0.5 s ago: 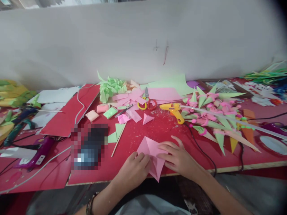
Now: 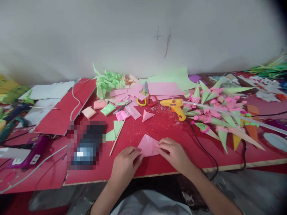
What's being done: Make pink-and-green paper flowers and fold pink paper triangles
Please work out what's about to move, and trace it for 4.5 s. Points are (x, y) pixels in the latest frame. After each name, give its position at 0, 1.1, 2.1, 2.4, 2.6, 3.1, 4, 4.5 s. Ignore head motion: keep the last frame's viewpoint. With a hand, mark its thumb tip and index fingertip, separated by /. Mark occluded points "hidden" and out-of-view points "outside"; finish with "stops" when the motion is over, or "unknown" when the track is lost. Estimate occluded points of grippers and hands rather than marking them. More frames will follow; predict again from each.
left hand: (141, 155)/(141, 155) (138, 147)/(136, 152) (136, 152)/(133, 154) (133, 155)/(139, 147) (132, 155)/(139, 146) (133, 155)/(139, 145) (130, 156)/(137, 146) (117, 156)/(121, 144)
right hand: (157, 148)/(159, 153) (156, 140)/(158, 145) (155, 140)/(158, 145) (155, 139)/(155, 139) (150, 154)/(145, 152) (156, 161)/(151, 155) (178, 154)/(170, 149) (159, 160)/(150, 146)

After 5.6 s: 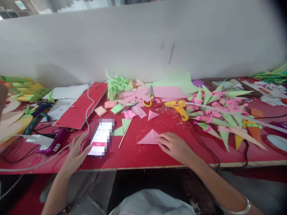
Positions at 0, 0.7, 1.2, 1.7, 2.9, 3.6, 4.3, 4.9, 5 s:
pink paper square for folding: (151, 139) (155, 151) (154, 149) (151, 154) (146, 138) (149, 141) (156, 144) (151, 135) (151, 134)
left hand: (92, 144)/(90, 132) (151, 143)/(148, 147) (142, 145)/(142, 148) (142, 140)/(141, 145) (142, 138)/(145, 134) (150, 143)/(152, 140) (145, 142)/(142, 154) (142, 141)/(143, 151) (148, 145)/(146, 150)
right hand: (161, 143)/(156, 140) (159, 140)/(158, 145) (173, 135)/(168, 134) (155, 144)/(159, 150) (154, 136)/(154, 145) (155, 143)/(151, 135) (170, 144)/(162, 136) (165, 136)/(164, 139) (164, 134)/(165, 139)

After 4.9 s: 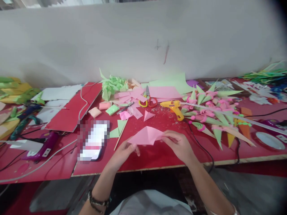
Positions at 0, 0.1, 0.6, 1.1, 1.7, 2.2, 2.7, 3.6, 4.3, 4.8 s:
pink paper square for folding: (147, 136) (146, 135) (144, 132) (146, 134) (146, 136) (146, 136) (146, 129) (145, 112) (149, 112) (151, 115)
left hand: (138, 143)/(139, 153) (144, 147)/(142, 152) (142, 138)/(143, 146) (143, 140)/(143, 146) (145, 142)/(146, 141) (146, 143)/(147, 144) (146, 144)/(145, 134) (145, 116)/(144, 120) (148, 116)/(148, 121) (150, 120)/(150, 123)
right hand: (161, 137)/(160, 140) (160, 135)/(161, 140) (155, 134)/(156, 130) (149, 140)/(148, 143) (147, 143)/(145, 141) (150, 141)/(150, 140) (153, 138)/(157, 120) (154, 113)/(158, 116) (151, 117)/(150, 118) (154, 120)/(156, 124)

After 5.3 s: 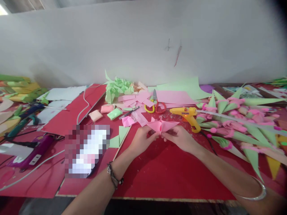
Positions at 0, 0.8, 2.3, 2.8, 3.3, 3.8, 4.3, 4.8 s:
pink paper square for folding: (161, 126) (160, 133) (160, 131) (166, 135) (160, 130) (160, 134) (165, 136) (166, 133)
left hand: (159, 133)/(159, 136) (162, 135)/(162, 138) (162, 137)/(152, 145) (161, 134)/(154, 143) (159, 132)/(154, 139) (153, 131)/(151, 139) (159, 132)/(155, 142) (161, 131)/(157, 146)
right hand: (161, 134)/(162, 137) (161, 140)/(154, 135) (165, 131)/(169, 140) (166, 132)/(172, 140) (162, 139)/(163, 121) (164, 145)/(157, 134) (162, 135)/(160, 133) (167, 129)/(170, 126)

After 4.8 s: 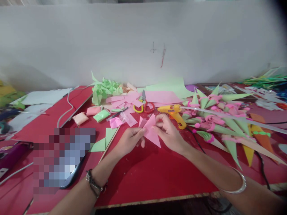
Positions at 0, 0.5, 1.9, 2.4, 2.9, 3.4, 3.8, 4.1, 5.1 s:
pink paper square for folding: (152, 131) (150, 130) (148, 128) (146, 137) (145, 136) (148, 126) (130, 115) (129, 112) (113, 105)
left hand: (147, 129)/(143, 146) (144, 127)/(146, 143) (151, 135)/(153, 140) (146, 130)/(143, 140) (143, 126)/(138, 137) (146, 129)/(143, 140) (132, 118)/(132, 129) (130, 117)/(130, 126) (114, 111)/(115, 118)
right hand: (153, 127)/(155, 124) (151, 134)/(146, 134) (149, 131)/(154, 141) (146, 140)/(155, 150) (147, 139)/(153, 149) (150, 129)/(150, 141) (151, 128)/(145, 126) (148, 127)/(140, 123) (145, 134)/(142, 134)

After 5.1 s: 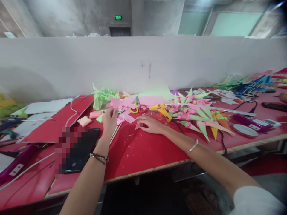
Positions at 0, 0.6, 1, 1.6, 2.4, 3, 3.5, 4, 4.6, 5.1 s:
pink paper square for folding: (116, 105) (111, 103) (116, 105) (120, 113) (124, 113) (127, 116) (128, 116) (129, 114) stops
thin wooden stick: (115, 135) (121, 145) (126, 145) (134, 144) (136, 107) (130, 117) (130, 117) (130, 117) (132, 118) (133, 118)
left hand: (117, 109)/(117, 115) (113, 106)/(114, 113) (118, 108)/(118, 115) (122, 116)/(122, 120) (123, 116)/(122, 121) (125, 116)/(126, 119) (128, 117)/(130, 118) (129, 117)/(130, 119) (126, 115)/(129, 119) (128, 115)/(129, 119)
right hand: (141, 127)/(139, 128) (121, 133)/(120, 133) (126, 132)/(124, 133) (133, 133)/(134, 131) (138, 112)/(136, 113) (133, 117)/(135, 122) (133, 117)/(134, 122) (131, 118)/(135, 124) (132, 118)/(137, 126) (131, 119)/(136, 123)

